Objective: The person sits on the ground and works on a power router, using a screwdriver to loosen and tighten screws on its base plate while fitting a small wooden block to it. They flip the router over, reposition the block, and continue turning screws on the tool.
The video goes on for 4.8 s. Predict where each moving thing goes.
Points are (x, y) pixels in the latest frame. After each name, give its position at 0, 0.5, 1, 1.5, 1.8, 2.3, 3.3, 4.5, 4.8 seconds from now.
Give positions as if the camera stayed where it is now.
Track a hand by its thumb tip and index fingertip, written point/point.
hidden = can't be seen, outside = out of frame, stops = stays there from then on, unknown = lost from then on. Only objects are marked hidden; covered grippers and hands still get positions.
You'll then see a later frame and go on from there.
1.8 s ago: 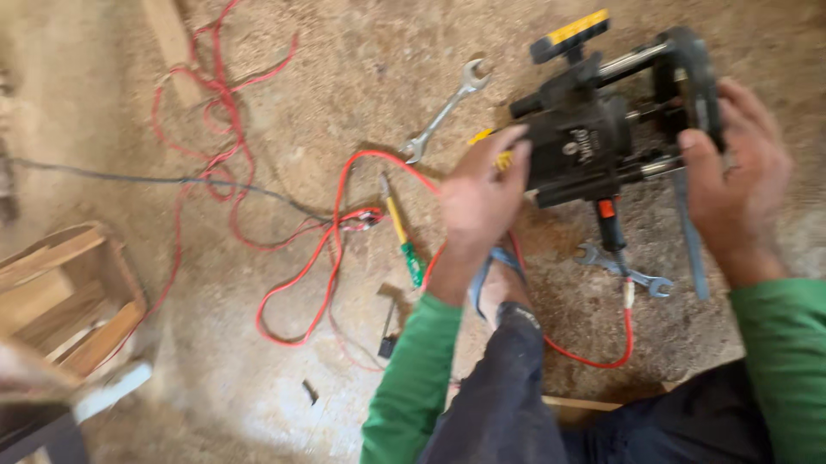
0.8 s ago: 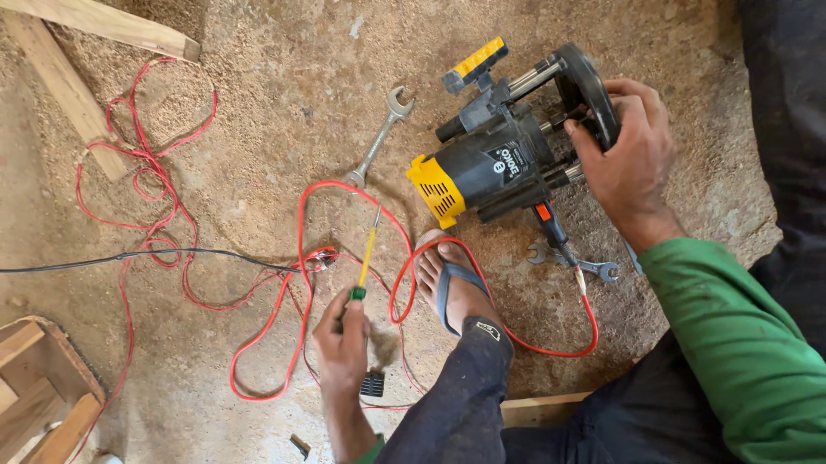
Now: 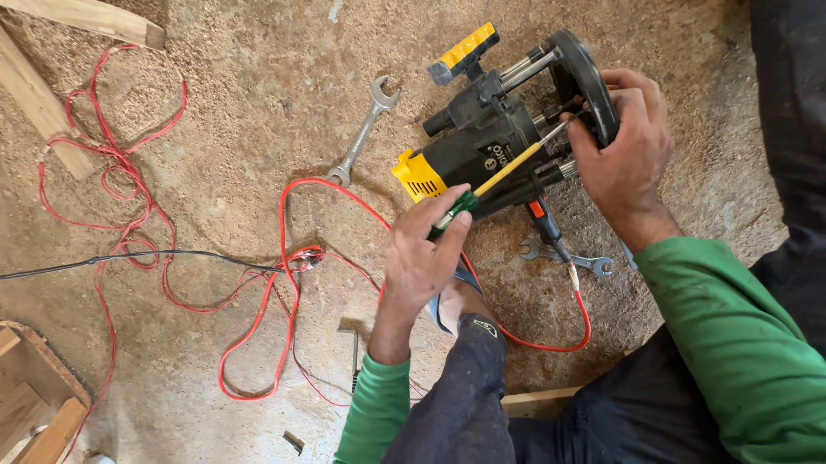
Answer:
black and yellow power router: (514, 134) (517, 134) (518, 137) (524, 135) (523, 136) (509, 140) (470, 149) (474, 148) (480, 145)
yellow screwdriver with green handle: (496, 179) (498, 173) (504, 175) (498, 167) (503, 160) (509, 159) (464, 179) (438, 183) (435, 183)
small wooden block with hole: hidden hidden hidden hidden hidden hidden (573, 96) (547, 99) (527, 101)
left hand: (464, 216)/(463, 188) (465, 194)/(468, 198) (481, 190)/(493, 197) (481, 189)/(488, 166) (484, 199)/(492, 169) (476, 192)/(482, 167) (430, 199)/(428, 192) (395, 200)/(401, 197) (398, 204)/(400, 194)
right hand: (573, 123)/(598, 114) (575, 121)/(599, 114) (578, 120)/(610, 102) (599, 107)/(619, 100) (602, 112)/(618, 105) (587, 119)/(601, 112) (571, 112)/(567, 97) (553, 98)/(522, 69) (545, 113)/(526, 75)

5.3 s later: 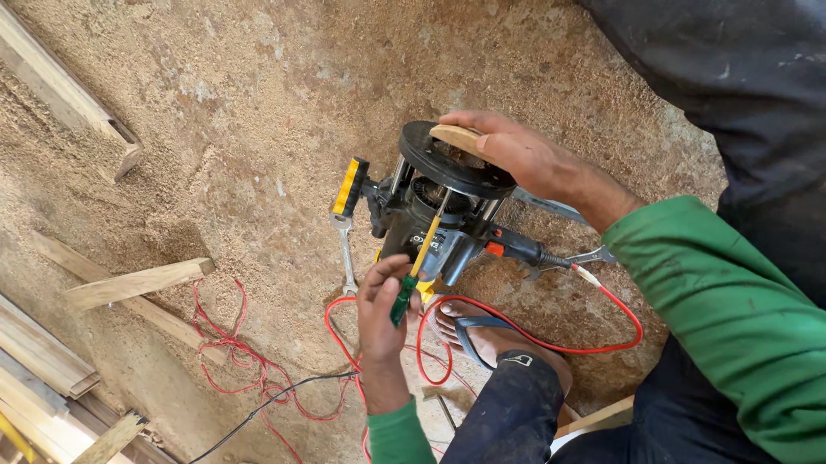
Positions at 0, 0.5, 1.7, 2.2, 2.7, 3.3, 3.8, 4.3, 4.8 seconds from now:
yellow screwdriver with green handle: (422, 254) (434, 245) (427, 243) (427, 245) (431, 241) (425, 248) (422, 250) (433, 236) (432, 244)
small wooden block with hole: (462, 140) (473, 127) (446, 141) (485, 116) (510, 96) (472, 127) (463, 131) (463, 132) (469, 140)
left hand: (401, 275)/(407, 260) (427, 268)/(418, 261) (413, 266)/(414, 258) (414, 268)/(416, 259) (416, 269)/(418, 257) (411, 272)/(415, 261) (406, 274)/(414, 260) (428, 262)/(417, 249) (413, 265)/(423, 246)
right hand: (484, 146)/(446, 126) (493, 128)/(451, 114) (475, 150)/(444, 119) (508, 104)/(464, 98) (569, 42)/(493, 59) (504, 145)/(495, 116) (498, 166)/(461, 115) (486, 161)/(468, 123) (487, 147)/(456, 117)

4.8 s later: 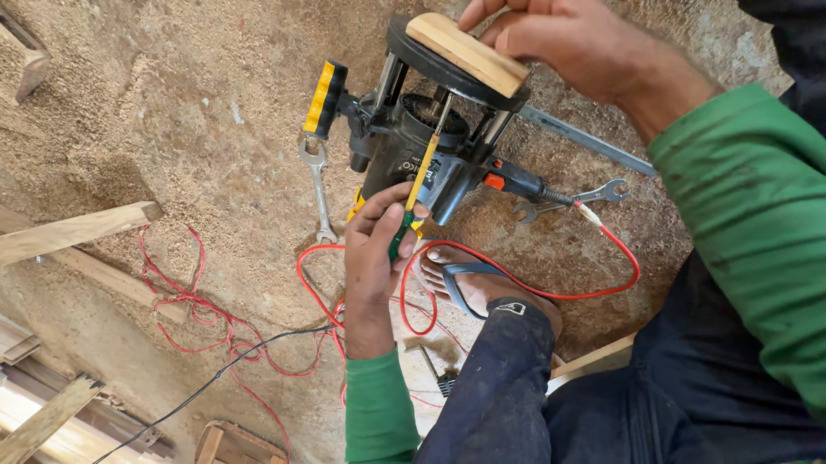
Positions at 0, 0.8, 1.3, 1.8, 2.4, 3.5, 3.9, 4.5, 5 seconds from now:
yellow screwdriver with green handle: (417, 186) (418, 180) (419, 175) (425, 163) (413, 181) (413, 173) (412, 174) (406, 189) (402, 189)
small wooden block with hole: (467, 54) (516, 43) hidden hidden (457, 55) (463, 44) (478, 57) (449, 60) (438, 57)
left hand: (396, 209)/(407, 189) (386, 204)/(405, 194) (412, 197)/(396, 179) (418, 200)/(407, 185) (400, 209)/(407, 200) (406, 200)/(398, 191) (404, 199)/(397, 191) (391, 212)/(403, 201) (392, 213)/(399, 197)
right hand: (488, 62)/(453, 25) (465, 43)/(461, 45) unknown

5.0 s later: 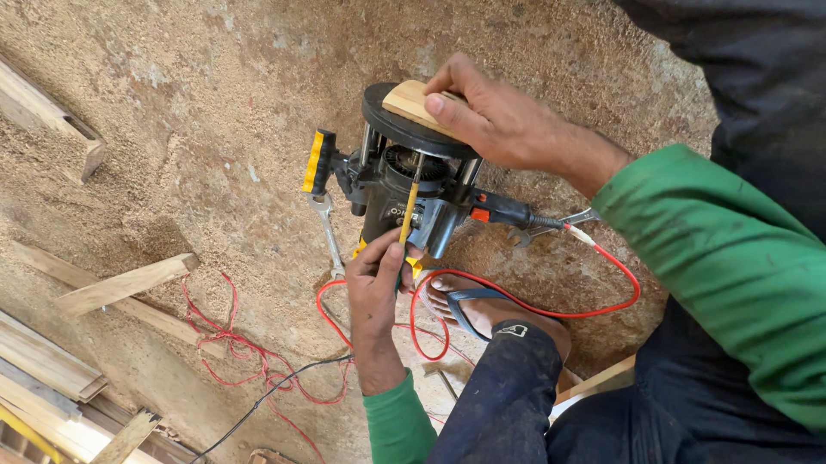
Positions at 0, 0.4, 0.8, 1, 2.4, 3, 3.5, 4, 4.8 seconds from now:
black and yellow power router: (409, 180) (411, 181) (416, 174) (424, 166) (455, 131) (457, 127) (460, 118) stops
yellow screwdriver with green handle: (407, 222) (409, 211) (425, 209) (432, 200) (435, 183) (437, 176) (437, 174) (429, 182) (443, 174)
small wooden block with hole: (421, 106) (424, 99) (438, 89) (446, 80) (478, 31) (477, 24) (482, 10) (480, 12) (470, 8)
left hand: (398, 245)/(405, 229) (406, 238)/(395, 224) (401, 242)/(407, 216) (416, 224)/(424, 212) (432, 207)/(426, 193) (429, 202)/(432, 197) (417, 186)/(429, 194) (407, 197)/(403, 179) (424, 190)/(430, 181)
right hand: (429, 105)/(435, 90) (434, 103)/(425, 78) (464, 151)/(427, 57) (488, 135)/(429, 51) (531, 85)/(446, 15) (529, 78)/(448, 18) (530, 72)/(460, 2) (528, 75)/(459, 8) (528, 75)/(445, 16)

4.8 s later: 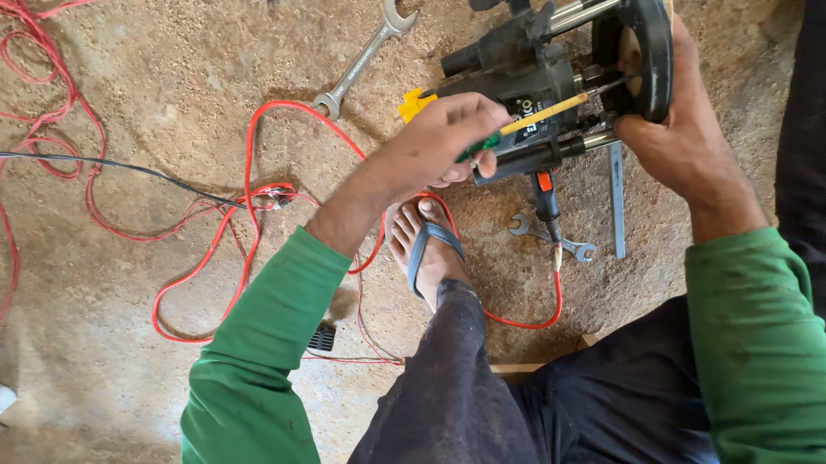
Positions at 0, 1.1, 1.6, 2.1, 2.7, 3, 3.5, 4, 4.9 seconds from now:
yellow screwdriver with green handle: (525, 122) (530, 122) (527, 121) (536, 120) (534, 121) (545, 112) (549, 117) (544, 120) (553, 121)
small wooden block with hole: (669, 28) (672, 25) (671, 26) (638, 56) (680, 20) (677, 20) (690, 15) stops
left hand: (500, 119)/(499, 118) (504, 128)/(502, 123) (510, 141)/(499, 118) (515, 129)/(507, 129) (507, 125)/(518, 110) (512, 144)/(517, 121) (526, 141)/(521, 126) (518, 127)/(518, 120) (513, 158)/(520, 134)
right hand: (624, 120)/(656, 9) (625, 119)/(659, 11) (632, 117)/(663, 10) (632, 105)/(672, 17) (639, 107)/(672, 15) (639, 108)/(668, 16) (642, 107)/(670, 14) (645, 108)/(669, 17) (654, 105)/(677, 18)

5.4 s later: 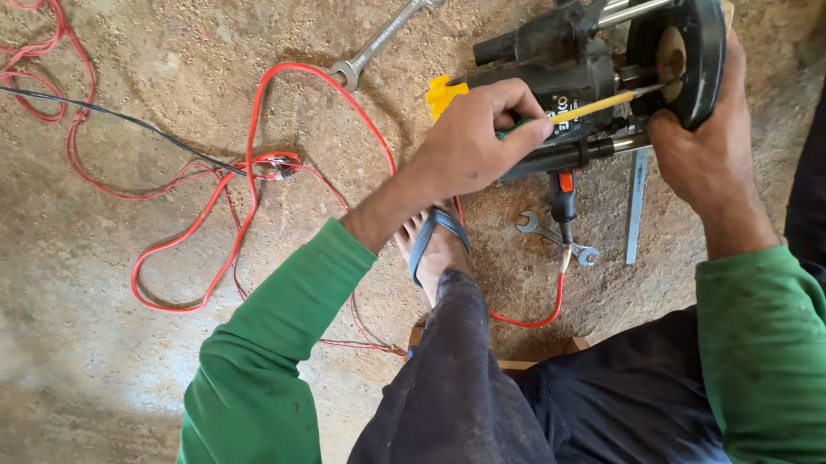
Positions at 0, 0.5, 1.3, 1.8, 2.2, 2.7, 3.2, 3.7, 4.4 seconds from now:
yellow screwdriver with green handle: (570, 113) (570, 115) (568, 106) (565, 107) (564, 105) (565, 110) (571, 107) (545, 138) (520, 210)
small wooden block with hole: (727, 26) (731, 26) (731, 24) (728, 26) (728, 24) (729, 28) (732, 29) (720, 31) (711, 116)
left hand: (549, 130)/(540, 124) (547, 131)/(545, 111) (546, 128)/(530, 108) (546, 125)/(527, 105) (544, 125)/(528, 104) (547, 132)/(532, 111) (546, 129)/(528, 115) (523, 163)/(500, 150) (510, 231)/(493, 217)
right hand: (669, 116)/(705, 31) (674, 115)/(713, 29) (672, 115)/(705, 32) (673, 124)/(711, 68) (669, 121)/(717, 66) (672, 123)/(704, 77) (679, 118)/(705, 78) (667, 123)/(713, 77) (647, 132)/(708, 89)

